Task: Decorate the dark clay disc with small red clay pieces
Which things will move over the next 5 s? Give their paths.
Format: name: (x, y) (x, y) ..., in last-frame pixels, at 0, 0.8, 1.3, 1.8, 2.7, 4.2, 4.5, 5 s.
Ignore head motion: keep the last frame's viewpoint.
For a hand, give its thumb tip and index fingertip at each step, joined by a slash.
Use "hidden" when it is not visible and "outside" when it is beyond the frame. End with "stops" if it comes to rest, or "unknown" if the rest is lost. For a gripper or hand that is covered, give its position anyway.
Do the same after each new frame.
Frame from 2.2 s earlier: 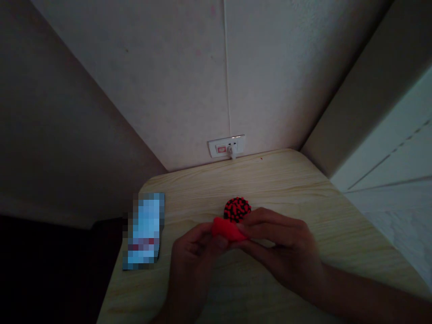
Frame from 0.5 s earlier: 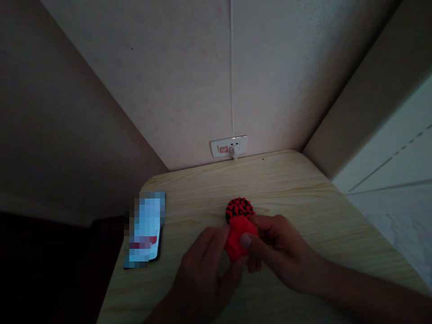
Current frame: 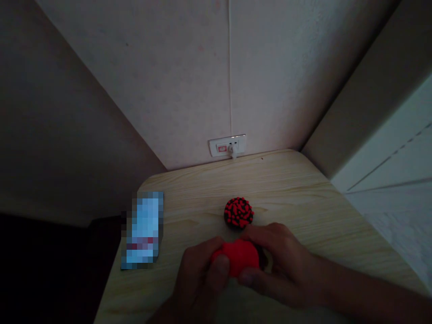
red clay lump: (238, 257) (232, 249) (237, 250) (217, 217) (214, 177) stops
left hand: (228, 250)/(230, 279) (241, 257)/(237, 246) (232, 240)/(236, 252) (233, 220)/(224, 197) (225, 178)/(218, 175) (220, 174)/(214, 173) (221, 175)/(216, 174) (226, 178)/(220, 174)
right hand: (234, 275)/(245, 270) (239, 266)/(251, 274) (251, 243)/(253, 270) (231, 231)/(232, 217) (224, 178)/(222, 173) (225, 172)/(224, 171) (224, 179)/(222, 173) (225, 170)/(229, 174)

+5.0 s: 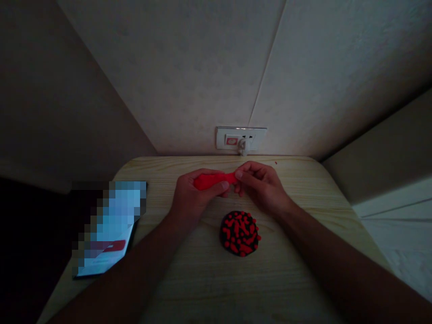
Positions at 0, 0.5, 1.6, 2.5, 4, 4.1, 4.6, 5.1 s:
red clay lump: (215, 180) (215, 181) (219, 179) (224, 181) (222, 193) stops
left hand: (231, 183)/(223, 174) (228, 179)/(223, 177) (229, 181)/(225, 173) (232, 177)/(234, 189) (233, 177)/(237, 191) (234, 175)/(238, 190) (238, 182)/(235, 193) (236, 184)/(234, 189)
right hand: (234, 174)/(235, 178) (234, 175)/(234, 181) (228, 183)/(228, 177) (232, 175)/(233, 175) (232, 174)/(230, 178) (232, 175)/(231, 179) (231, 175)/(231, 179) (229, 181)/(231, 181)

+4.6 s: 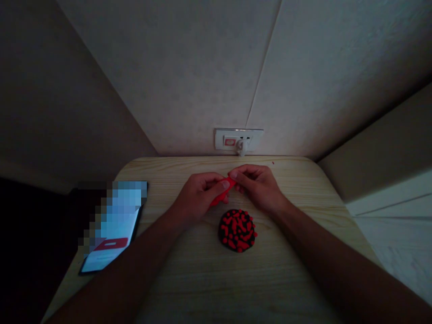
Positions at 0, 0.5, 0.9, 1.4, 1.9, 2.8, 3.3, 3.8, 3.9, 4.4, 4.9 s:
red clay lump: (223, 191) (222, 192) (221, 189) (217, 191) (220, 184) (215, 183) (213, 182) (216, 184) stops
left hand: (236, 181)/(232, 192) (234, 184)/(231, 189) (231, 181)/(229, 191) (230, 179)/(226, 182) (231, 191)/(232, 193) (222, 184)/(220, 194) (222, 182)/(220, 192) (220, 184)/(215, 198) (220, 185)/(214, 199) (224, 186)/(225, 186) (225, 187)/(227, 187)
right hand: (229, 175)/(229, 179) (226, 181)/(229, 180) (232, 171)/(230, 177) (228, 179)/(229, 174) (228, 180)/(228, 175) (226, 185)/(225, 181) (228, 179)/(224, 177) (225, 189)/(223, 180) (224, 193)/(222, 180) (226, 189)/(226, 181) (226, 186)/(228, 181)

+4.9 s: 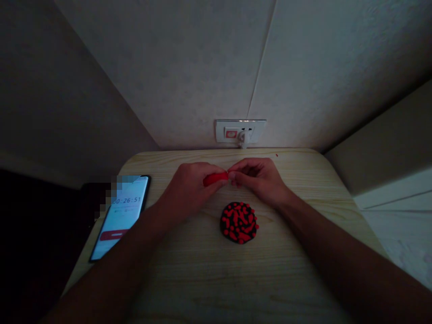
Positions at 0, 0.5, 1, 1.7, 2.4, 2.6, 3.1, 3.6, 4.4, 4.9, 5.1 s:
left hand: (226, 180)/(228, 180) (225, 177)/(229, 178) (225, 177)/(226, 177) (225, 177)/(227, 178) (225, 176)/(228, 179) (225, 177)/(228, 176) (222, 178)/(222, 185) (225, 177)/(224, 184) (229, 181)/(224, 167) (227, 180)/(223, 175) (228, 183)/(223, 177)

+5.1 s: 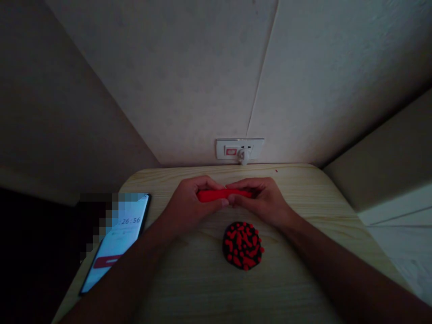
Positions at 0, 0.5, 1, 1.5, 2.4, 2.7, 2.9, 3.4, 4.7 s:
red clay lump: (221, 193) (218, 191) (217, 192) (219, 192) (220, 188) (221, 187) (220, 186) (217, 181) (217, 181)
left hand: (230, 201)/(225, 195) (227, 193)/(226, 192) (228, 194)/(228, 193) (230, 195)/(228, 190) (223, 188)/(222, 194) (222, 186)/(221, 193) (220, 185)/(219, 190) (214, 180)/(213, 186) (215, 180)/(214, 184)
right hand: (228, 201)/(226, 190) (228, 202)/(225, 192) (229, 197)/(230, 193) (228, 202)/(229, 196) (232, 192)/(232, 190) (232, 193)/(230, 188) (233, 192)/(230, 185) (237, 184)/(235, 181) (233, 186)/(234, 185)

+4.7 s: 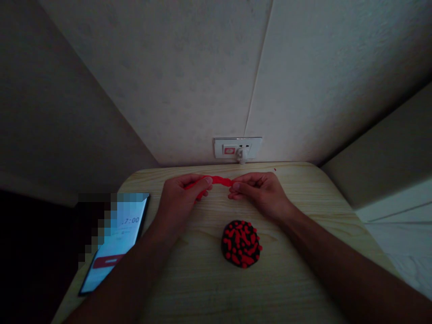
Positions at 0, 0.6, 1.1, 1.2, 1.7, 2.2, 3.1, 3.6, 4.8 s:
red clay lump: (215, 180) (216, 182) (217, 188) (217, 188) (216, 190) (217, 191) (220, 192) (218, 198) (219, 193)
left hand: (213, 179)/(212, 184) (215, 183)/(214, 185) (218, 188)/(217, 190) (218, 188)/(218, 190) (218, 190)/(218, 191) (224, 194)/(224, 190) (226, 194)/(223, 193) (226, 196)/(221, 201) (226, 195)/(227, 193)
right hand: (231, 185)/(232, 184) (231, 184)/(231, 183) (229, 188)/(230, 186) (229, 189)/(229, 185) (227, 193)/(226, 184) (225, 198)/(225, 188) (225, 199)/(223, 183) (222, 206)/(224, 200) (224, 199)/(223, 194)

